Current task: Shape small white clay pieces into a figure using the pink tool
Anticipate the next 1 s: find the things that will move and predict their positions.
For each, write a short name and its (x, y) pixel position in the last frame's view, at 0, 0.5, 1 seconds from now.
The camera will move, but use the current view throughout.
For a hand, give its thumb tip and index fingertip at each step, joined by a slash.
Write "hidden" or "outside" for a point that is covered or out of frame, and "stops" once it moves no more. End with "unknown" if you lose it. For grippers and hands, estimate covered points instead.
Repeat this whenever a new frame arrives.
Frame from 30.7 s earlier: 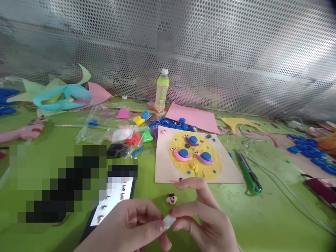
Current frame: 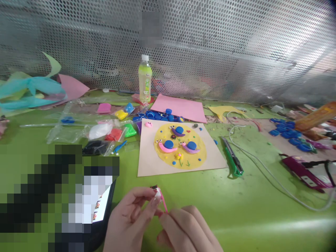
left hand: (165, 194)/(154, 197) (166, 195)/(155, 196) (157, 192)/(155, 189)

